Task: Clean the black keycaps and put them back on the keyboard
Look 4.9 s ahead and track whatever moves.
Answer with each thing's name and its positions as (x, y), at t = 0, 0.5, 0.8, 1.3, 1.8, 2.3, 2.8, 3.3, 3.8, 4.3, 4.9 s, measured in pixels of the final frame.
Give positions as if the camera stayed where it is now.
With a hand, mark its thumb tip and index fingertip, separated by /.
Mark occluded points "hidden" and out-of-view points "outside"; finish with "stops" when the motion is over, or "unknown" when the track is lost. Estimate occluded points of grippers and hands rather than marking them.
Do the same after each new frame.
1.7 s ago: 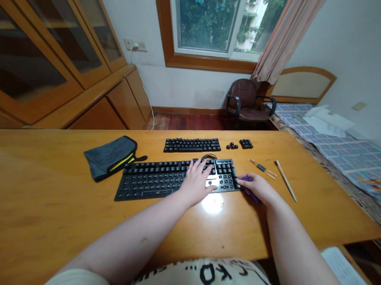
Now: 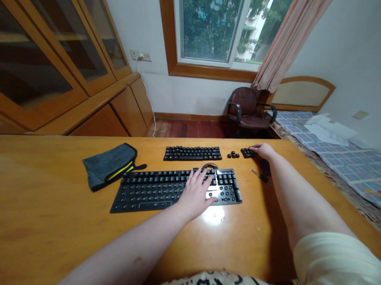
purple cleaning cloth: (264, 166) (268, 168) (244, 183) (230, 187) (224, 196) (221, 198) stops
small black keycap: (250, 149) (260, 146) (232, 169) (217, 190) (218, 192) (216, 189) (216, 191) (217, 191) stops
left hand: (216, 200)/(213, 176) (215, 197)/(214, 177) (215, 191)/(217, 178) (214, 190)/(216, 183) (216, 193)/(216, 187) (213, 189)/(215, 183) (212, 189)/(216, 186) (213, 189)/(216, 185) (215, 191)/(218, 184) (214, 187)/(216, 178) (216, 187)/(216, 180)
right hand: (250, 149)/(250, 149) (260, 145)/(262, 148) (233, 166)/(233, 167) (229, 181)/(227, 172) (225, 180)/(222, 182) (221, 188)/(221, 183) (217, 191)/(215, 185) (218, 192)/(217, 182) (220, 189)/(219, 178) (220, 188)/(220, 178) (220, 187)/(221, 183)

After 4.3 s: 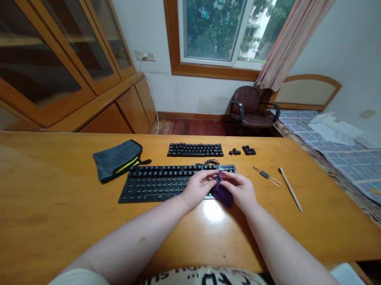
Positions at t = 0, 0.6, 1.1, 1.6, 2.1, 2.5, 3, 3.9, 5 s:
purple cleaning cloth: (223, 192) (222, 192) (221, 193) (222, 192) (221, 192) (223, 192) (223, 192) (230, 191) hidden
small black keycap: (217, 179) (218, 179) (217, 181) (218, 180) (218, 183) (219, 183) (219, 183) (219, 183) (232, 183)
left hand: (215, 181)/(218, 172) (217, 181)/(217, 174) (215, 182)/(216, 179) (216, 183)/(217, 180) (216, 184)/(219, 181) (217, 187)/(220, 182) (216, 186)/(220, 181) (219, 187)/(219, 176) (209, 178)/(214, 175)
right hand: (221, 182)/(221, 173) (221, 181)/(222, 177) (220, 183)/(219, 180) (220, 182)/(219, 181) (218, 184)/(219, 177) (220, 182)/(220, 179) (221, 180)/(222, 179) (223, 189)/(217, 183) (235, 184)/(232, 182)

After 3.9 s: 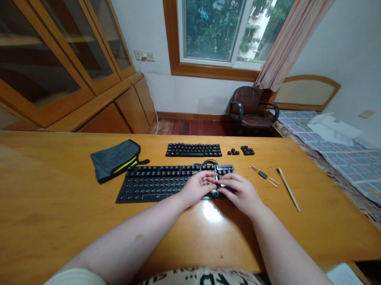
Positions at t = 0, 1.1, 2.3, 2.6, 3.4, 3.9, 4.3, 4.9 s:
purple cleaning cloth: (228, 191) hidden hidden hidden (267, 167) (263, 162) (260, 166) (228, 203)
small black keycap: (217, 183) (230, 183) (231, 183) (231, 183) (230, 182) (230, 182) (230, 182) hidden
small black keycap: (245, 146) (245, 146) (245, 146) (245, 146) (245, 146) (244, 145) (246, 141) (211, 184)
left hand: (217, 187)/(217, 176) (208, 178)/(213, 176) (208, 178)/(213, 176) (208, 178)/(213, 176) (208, 178)/(212, 176) (208, 178)/(212, 176) (207, 177)/(213, 176) (214, 189)/(219, 179)
right hand: (221, 189)/(215, 183) (233, 184)/(230, 182) (233, 190)/(231, 186) (233, 191)/(230, 186) (251, 144)/(250, 144) (246, 146)/(246, 147) (251, 144)/(251, 144) (217, 185)/(215, 184)

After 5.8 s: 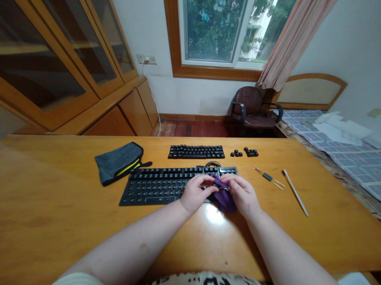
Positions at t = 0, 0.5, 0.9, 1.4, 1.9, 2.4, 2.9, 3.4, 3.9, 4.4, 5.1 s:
right hand: (228, 181)/(223, 185) (221, 181)/(222, 179) (224, 184)/(223, 177) (222, 185)/(216, 178) (220, 187)/(219, 179) (220, 187)/(218, 178) (220, 187)/(219, 183) (220, 186)/(218, 182) (223, 181)/(221, 177) (222, 182)/(220, 176) (220, 187)/(220, 184)

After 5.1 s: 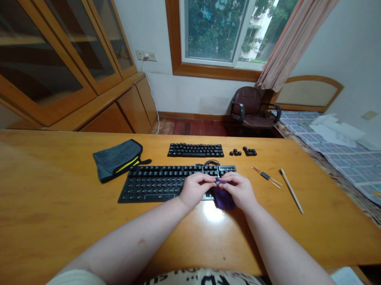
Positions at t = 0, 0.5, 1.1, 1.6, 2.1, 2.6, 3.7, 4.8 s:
purple cleaning cloth: (223, 197) (223, 197) (222, 195) (223, 197) (225, 196) (226, 202) (251, 215) (257, 206)
small black keycap: (217, 182) (217, 181) (216, 182) (215, 183) (219, 182) (216, 178) (229, 183) (229, 184)
left hand: (216, 184)/(215, 182) (216, 184)/(214, 182) (214, 184)/(218, 182) (214, 184)/(220, 179) (218, 186)/(219, 180) (215, 179)/(218, 170) (219, 195)/(217, 175) unknown
right hand: (220, 184)/(219, 182) (219, 182)/(217, 182) (218, 185)/(215, 176) (217, 182)/(216, 183) (226, 175)/(222, 180) (221, 184)/(216, 176) (231, 185)/(228, 182) (248, 169)/(246, 168)

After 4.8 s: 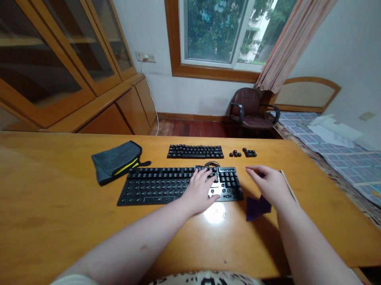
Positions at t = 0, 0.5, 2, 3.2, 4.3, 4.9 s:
purple cleaning cloth: (257, 207) (251, 178) (231, 191) (226, 190) (223, 194) (222, 193)
small black keycap: (244, 150) (244, 148) (210, 178) (216, 181) stops
right hand: (248, 170)/(246, 170) (245, 147)/(249, 149) (224, 175)/(218, 169) (223, 178)/(221, 176) (220, 185)/(217, 183) (221, 183)/(218, 182)

